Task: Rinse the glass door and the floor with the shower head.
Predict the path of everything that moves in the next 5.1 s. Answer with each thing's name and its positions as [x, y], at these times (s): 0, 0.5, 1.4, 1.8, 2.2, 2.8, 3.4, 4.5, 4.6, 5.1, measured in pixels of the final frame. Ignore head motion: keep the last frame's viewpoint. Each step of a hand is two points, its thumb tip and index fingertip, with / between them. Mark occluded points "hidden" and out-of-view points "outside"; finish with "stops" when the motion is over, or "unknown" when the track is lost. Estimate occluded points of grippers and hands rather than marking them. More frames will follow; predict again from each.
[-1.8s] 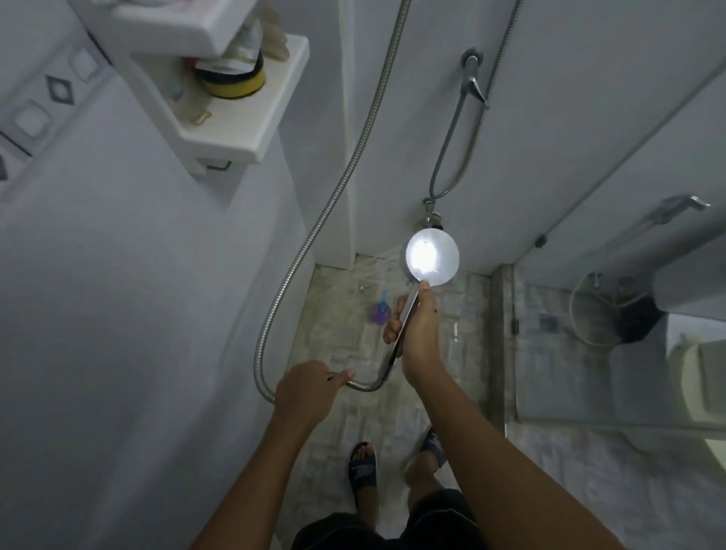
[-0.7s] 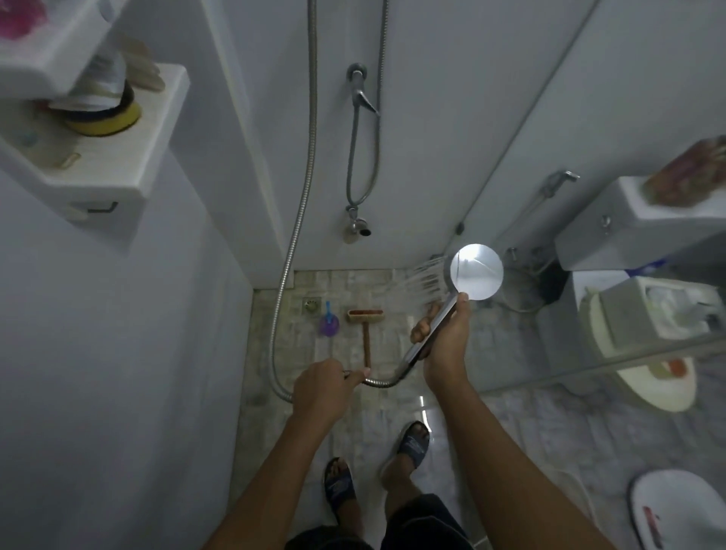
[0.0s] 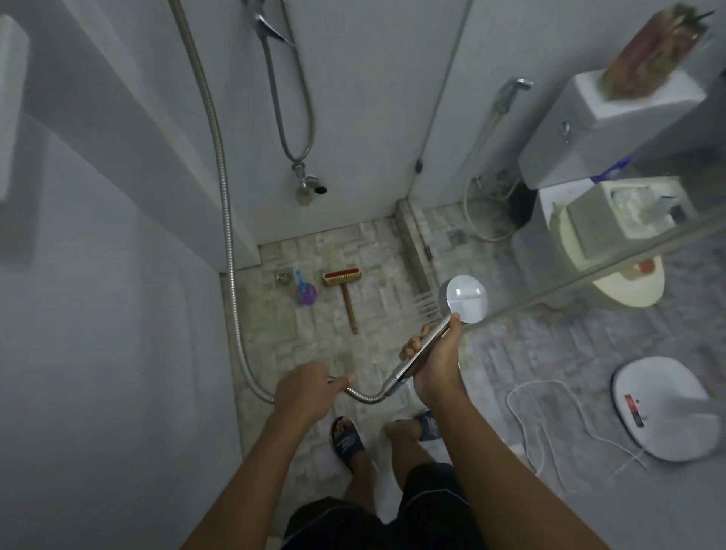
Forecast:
chrome handheld shower head: [459, 307] [454, 262] [431, 251] [348, 246] [262, 241] [193, 270] [189, 263] [219, 320] [210, 316] [212, 208]
flexible metal shower hose: [226, 215] [219, 191] [215, 191] [166, 198] [111, 210] [90, 247] [105, 240] [117, 283] [125, 275] [107, 196]
left hand: [355, 373]/[324, 396] [332, 335]/[303, 363] [324, 338]/[296, 369] [259, 361]/[233, 401] [204, 383]/[174, 431] [173, 414]/[148, 466] [178, 404]/[154, 454] [210, 458]/[189, 503] [214, 453]/[195, 497] [199, 374]/[171, 425]
right hand: [451, 312]/[426, 334] [443, 273]/[411, 293] [419, 264]/[391, 291] [336, 263]/[313, 297] [256, 261]/[240, 296] [191, 290]/[183, 325] [185, 287]/[177, 317] [215, 336]/[214, 369] [211, 332]/[209, 367] [211, 230]/[202, 268]

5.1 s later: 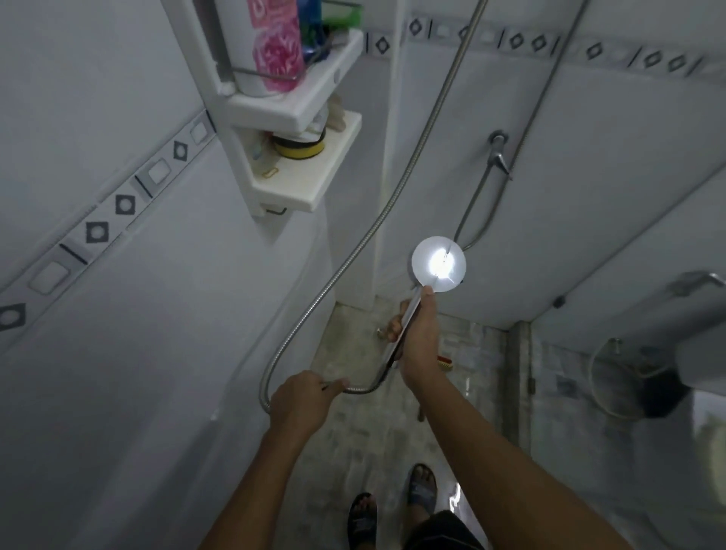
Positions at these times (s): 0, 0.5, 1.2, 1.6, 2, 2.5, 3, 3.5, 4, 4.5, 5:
chrome handheld shower head: [433, 274] [519, 263] [628, 180] [671, 114] [650, 110] [692, 58] outside hidden hidden hidden hidden
flexible metal shower hose: [369, 236] [414, 214] [473, 131] [480, 65] [464, 62] [488, 3] [560, 26] outside outside outside outside
chrome faucet lever: [501, 164] [501, 164] [501, 164] [501, 164] [487, 175] [481, 170] stops
left hand: [350, 378]/[318, 404] [402, 349]/[372, 367] [500, 235]/[466, 255] [523, 164]/[495, 191] [502, 169]/[483, 181] [524, 125]/[497, 156] outside outside outside outside outside
right hand: [423, 287]/[404, 309] [496, 276]/[475, 294] [601, 201]/[575, 217] [638, 139]/[602, 156] [612, 136]/[586, 149] [634, 90]/[621, 105] outside unknown

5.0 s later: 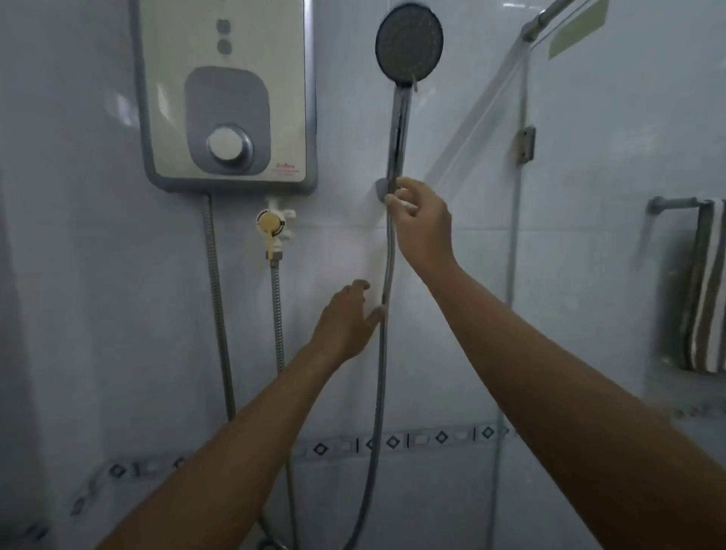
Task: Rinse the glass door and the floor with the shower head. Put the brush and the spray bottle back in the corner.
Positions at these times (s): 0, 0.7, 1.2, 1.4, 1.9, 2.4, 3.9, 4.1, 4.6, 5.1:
left hand: [385, 304]/[368, 287] outside outside outside outside outside unknown
right hand: [390, 195]/[396, 183] outside outside outside outside outside unknown

